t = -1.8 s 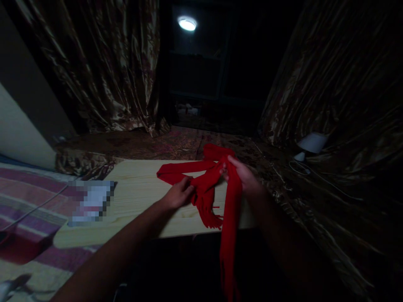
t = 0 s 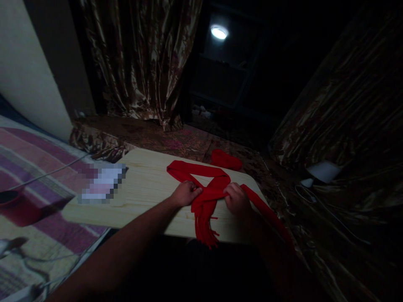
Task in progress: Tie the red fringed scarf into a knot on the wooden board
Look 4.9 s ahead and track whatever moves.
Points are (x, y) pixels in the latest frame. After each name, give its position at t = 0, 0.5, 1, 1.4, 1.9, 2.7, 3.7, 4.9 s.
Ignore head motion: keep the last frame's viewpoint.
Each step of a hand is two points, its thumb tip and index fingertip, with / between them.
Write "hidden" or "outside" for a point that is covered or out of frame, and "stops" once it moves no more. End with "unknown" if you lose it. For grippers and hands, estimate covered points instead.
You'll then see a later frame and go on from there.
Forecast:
left hand: (201, 188)/(194, 196) (200, 189)/(195, 195) (201, 190)/(198, 191) (201, 194)/(203, 185) (214, 193)/(213, 192) (213, 195)/(205, 195) (209, 212)/(209, 202) (206, 196)/(202, 193)
right hand: (229, 196)/(222, 195) (219, 205)/(211, 196) (221, 197)/(222, 202) (217, 195)/(217, 194) (216, 187)/(217, 188) (231, 196)/(236, 197) (233, 209)/(234, 195) (261, 216)/(255, 213)

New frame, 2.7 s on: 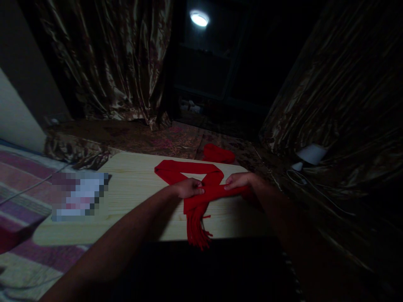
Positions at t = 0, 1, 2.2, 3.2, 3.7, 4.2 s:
red fringed scarf: (203, 193) (203, 196) (203, 187) (198, 182) (191, 189) (194, 191)
left hand: (206, 193)/(199, 194) (203, 210)/(203, 199) (200, 194)/(195, 192) (197, 179)/(197, 178) (192, 162)/(188, 172) (195, 169)/(191, 173)
right hand: (224, 191)/(230, 191) (229, 203)/(228, 189) (256, 206)/(251, 204) unknown

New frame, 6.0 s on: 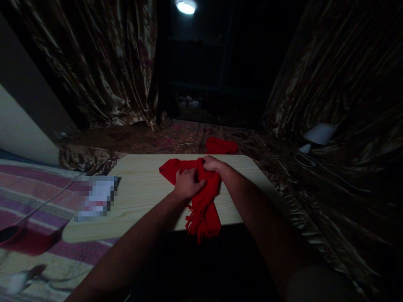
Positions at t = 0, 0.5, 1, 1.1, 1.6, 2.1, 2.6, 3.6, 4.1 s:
left hand: (204, 179)/(198, 176) (204, 183)/(200, 183) (204, 182)/(201, 178) (206, 185)/(200, 176) (206, 185)/(205, 179) (204, 185)/(203, 180) (204, 189)/(202, 184) (190, 168)/(191, 161) (196, 187)/(196, 177)
right hand: (201, 170)/(198, 168) (201, 167)/(197, 165) (203, 160)/(199, 157) stops

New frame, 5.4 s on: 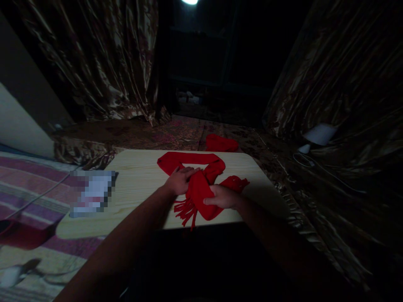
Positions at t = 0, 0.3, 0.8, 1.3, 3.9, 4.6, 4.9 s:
red fringed scarf: (199, 180) (200, 182) (200, 182) (202, 178) (199, 178) (200, 175) (200, 172)
left hand: (195, 181)/(199, 169) (194, 180)/(199, 170) (195, 180)/(199, 171) (191, 173)/(191, 169) (199, 169)/(196, 166) (200, 173)/(198, 171) (200, 172)/(199, 170)
right hand: (203, 205)/(203, 201) (227, 218)/(229, 211) (250, 227)/(247, 215) (239, 158)/(235, 156) unknown

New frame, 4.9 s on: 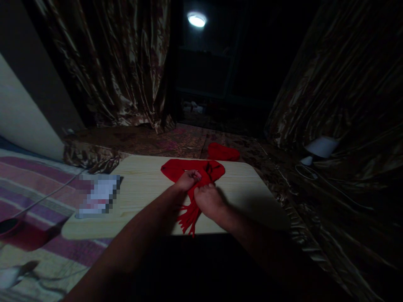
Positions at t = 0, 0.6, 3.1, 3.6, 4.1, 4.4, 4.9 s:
red fringed scarf: (201, 180) (201, 180) (208, 187) (203, 186) (195, 185) stops
left hand: (201, 179)/(200, 178) (203, 176)/(200, 175) (206, 189)/(209, 181) (203, 184)/(204, 178) (175, 174)/(176, 171) (164, 181)/(163, 182) (164, 183)/(166, 181)
right hand: (200, 194)/(198, 193) (200, 205)/(200, 208) (240, 202)/(239, 202) (229, 205)/(228, 207) (247, 180)/(245, 184) (245, 181)/(244, 184) (243, 182)/(242, 185)

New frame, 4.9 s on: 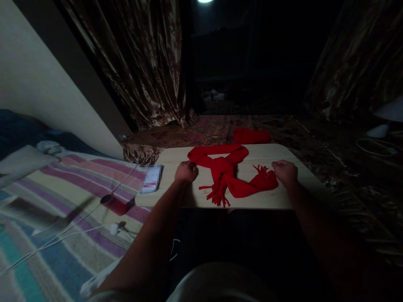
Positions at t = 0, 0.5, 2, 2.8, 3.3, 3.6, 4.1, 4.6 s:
right hand: (274, 164)/(274, 166) (275, 164)/(275, 166) (272, 167)/(270, 166) (273, 171)/(271, 171) (277, 168)/(275, 169) (288, 165)/(288, 167) (280, 172)/(281, 172) (276, 174)/(279, 172)

